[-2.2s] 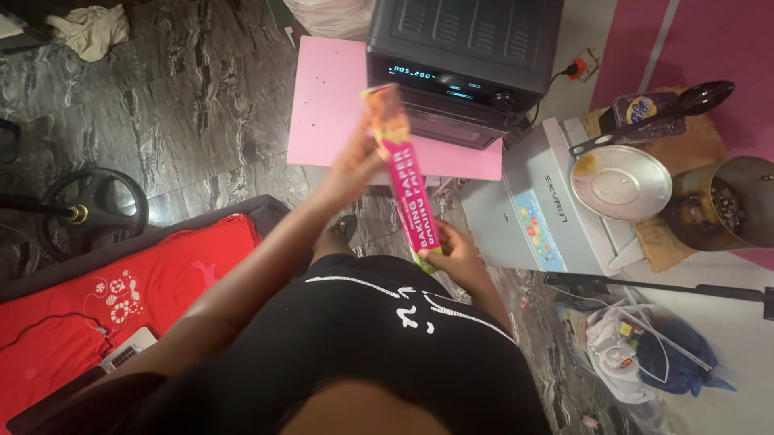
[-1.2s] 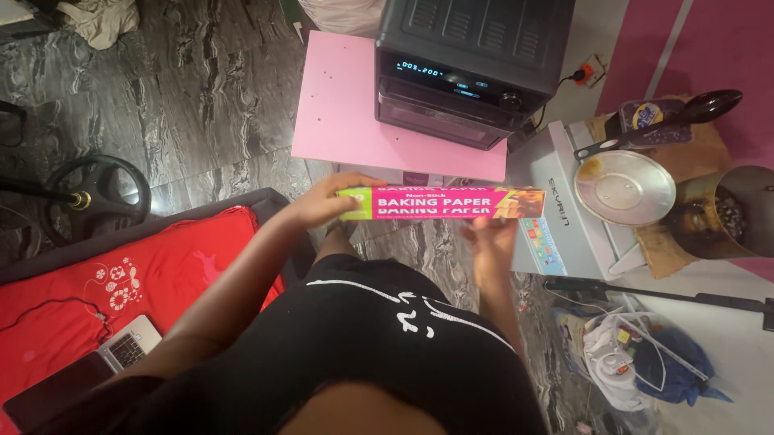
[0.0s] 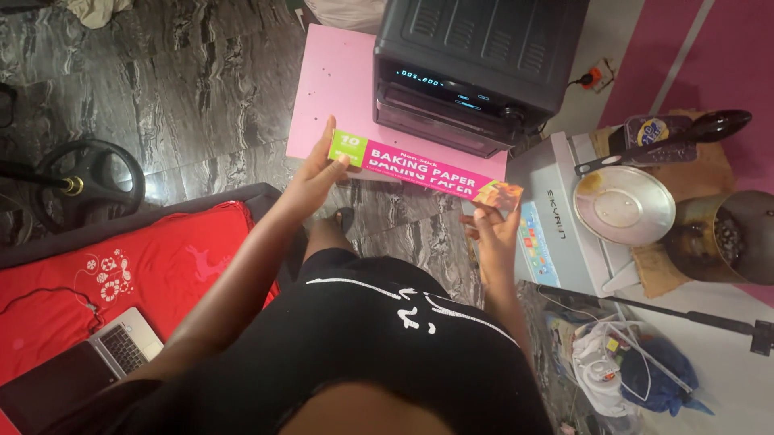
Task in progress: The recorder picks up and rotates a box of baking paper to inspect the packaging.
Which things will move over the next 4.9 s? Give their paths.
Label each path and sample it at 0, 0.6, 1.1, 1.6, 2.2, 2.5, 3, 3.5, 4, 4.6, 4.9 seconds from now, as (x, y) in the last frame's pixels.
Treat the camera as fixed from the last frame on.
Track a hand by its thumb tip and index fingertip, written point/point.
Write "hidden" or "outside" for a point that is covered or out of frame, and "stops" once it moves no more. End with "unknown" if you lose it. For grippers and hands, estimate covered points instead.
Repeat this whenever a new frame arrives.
pink baking paper box: (424, 169) (457, 168) (500, 178) (484, 174) (464, 175) (442, 173) (436, 173) (473, 192) (473, 182) (462, 181) (473, 186)
left hand: (343, 159)/(332, 120) (380, 145)/(367, 96) (399, 159)/(389, 115) (384, 152)/(382, 113) (374, 157)/(370, 118) (366, 159)/(352, 114) (365, 163)/(347, 116) (379, 164)/(381, 131) (368, 168)/(366, 129) (367, 169)/(365, 123) (379, 167)/(378, 123)
right hand: (479, 212)/(506, 190) (498, 227)/(539, 206) (544, 223)/(620, 205) (555, 225)/(593, 202) (523, 227)/(551, 204) (498, 227)/(513, 207) (485, 230)/(510, 204) (516, 244)/(580, 222) (521, 227)/(588, 202) (505, 230)/(559, 206) (515, 235)/(573, 214)

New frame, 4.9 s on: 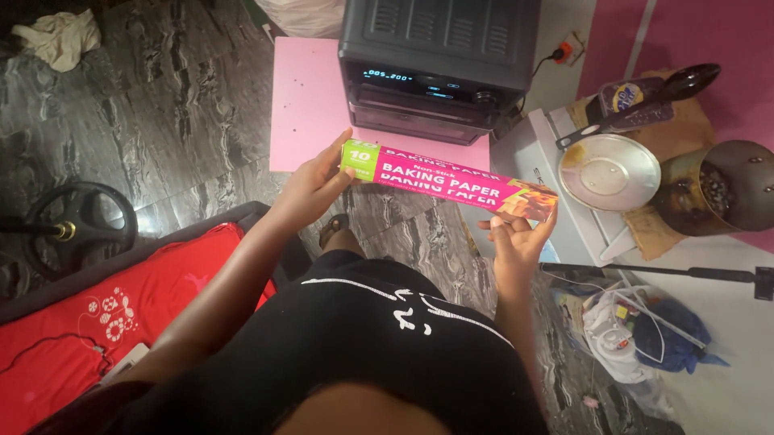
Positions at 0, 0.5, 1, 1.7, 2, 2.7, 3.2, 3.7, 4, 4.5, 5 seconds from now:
pink baking paper box: (447, 179) (436, 171) (423, 161) (452, 171) (454, 159) (429, 149) (438, 163) (428, 163) (434, 179) (415, 184) (420, 187)
left hand: (351, 171)/(345, 128) (342, 158)/(337, 120) (326, 159)/(320, 119) (354, 170)/(348, 130) (359, 148)/(354, 106) (340, 144)/(329, 98) (348, 161)/(342, 125) (359, 139)/(345, 88) (355, 181)/(342, 139) (338, 192)/(328, 157) (346, 179)/(336, 139)
right hand: (496, 222)/(551, 195) (494, 215)/(541, 187) (490, 191)/(530, 165) (509, 198)/(562, 171) (503, 197)/(561, 173) (481, 185)/(524, 158) (487, 197)/(542, 169) (466, 223)/(513, 199) (482, 207)/(527, 183) (465, 211)/(511, 182) (467, 232)/(510, 207)

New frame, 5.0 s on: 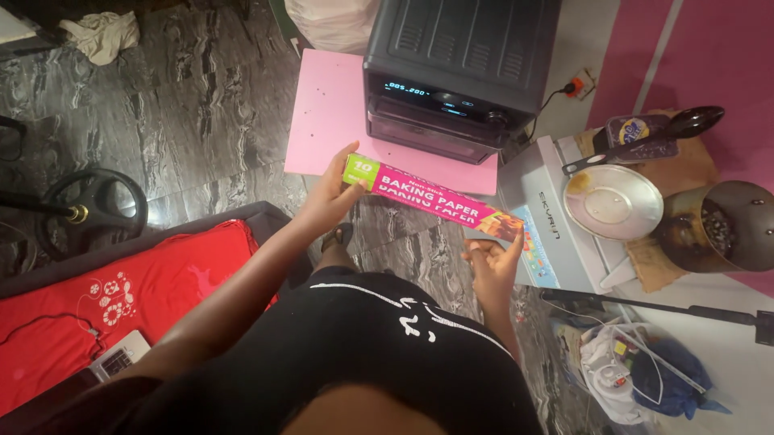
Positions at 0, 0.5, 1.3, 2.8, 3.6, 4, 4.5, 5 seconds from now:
left hand: (363, 183)/(357, 144) (365, 202)/(356, 166) (358, 206)/(339, 161) (364, 208)/(346, 159) (358, 192)/(342, 150) (357, 201)/(339, 160) (357, 204)/(341, 162) (362, 207)/(347, 165)
right hand: (476, 246)/(520, 225) (486, 237)/(537, 213) (478, 232)/(525, 207) (482, 239)/(528, 213) (478, 234)/(525, 210) (475, 230)/(517, 204) (476, 233)/(521, 209) (480, 236)/(525, 212)

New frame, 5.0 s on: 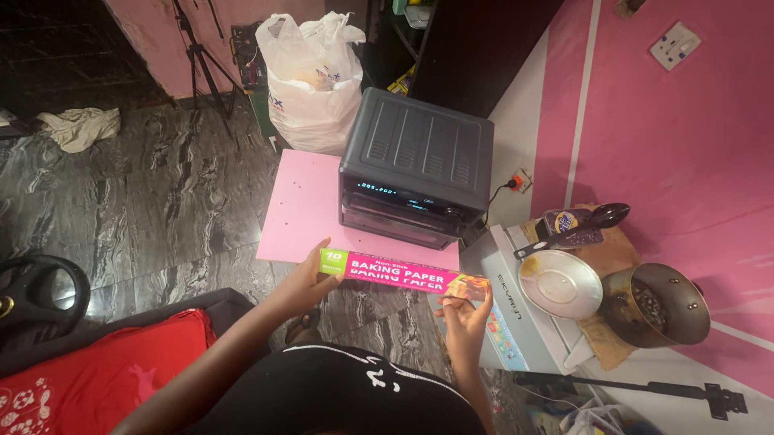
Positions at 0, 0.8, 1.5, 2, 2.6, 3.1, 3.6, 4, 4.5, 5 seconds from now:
left hand: (339, 277)/(325, 239) (339, 285)/(324, 246) (338, 281)/(326, 242) (341, 279)/(330, 240) (338, 284)/(325, 246) (339, 282)/(326, 244) (339, 287)/(326, 250) stops

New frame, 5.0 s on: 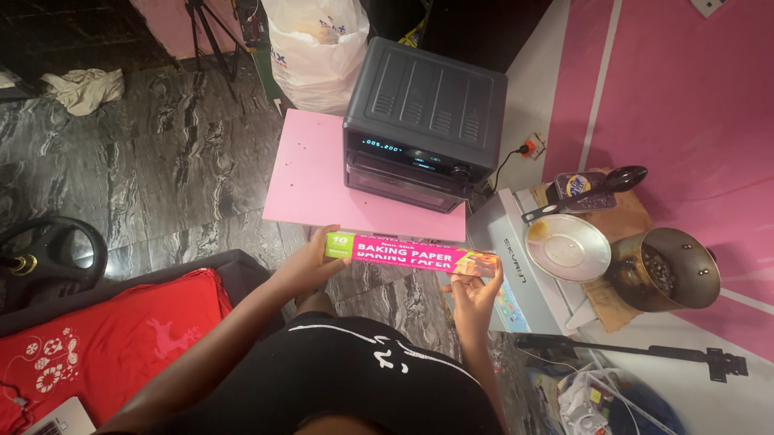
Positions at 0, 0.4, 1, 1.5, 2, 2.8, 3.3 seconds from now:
left hand: (347, 262)/(333, 225) (348, 261)/(334, 224) (346, 259)/(333, 222) (340, 248)/(334, 222) (343, 255)/(334, 229) stops

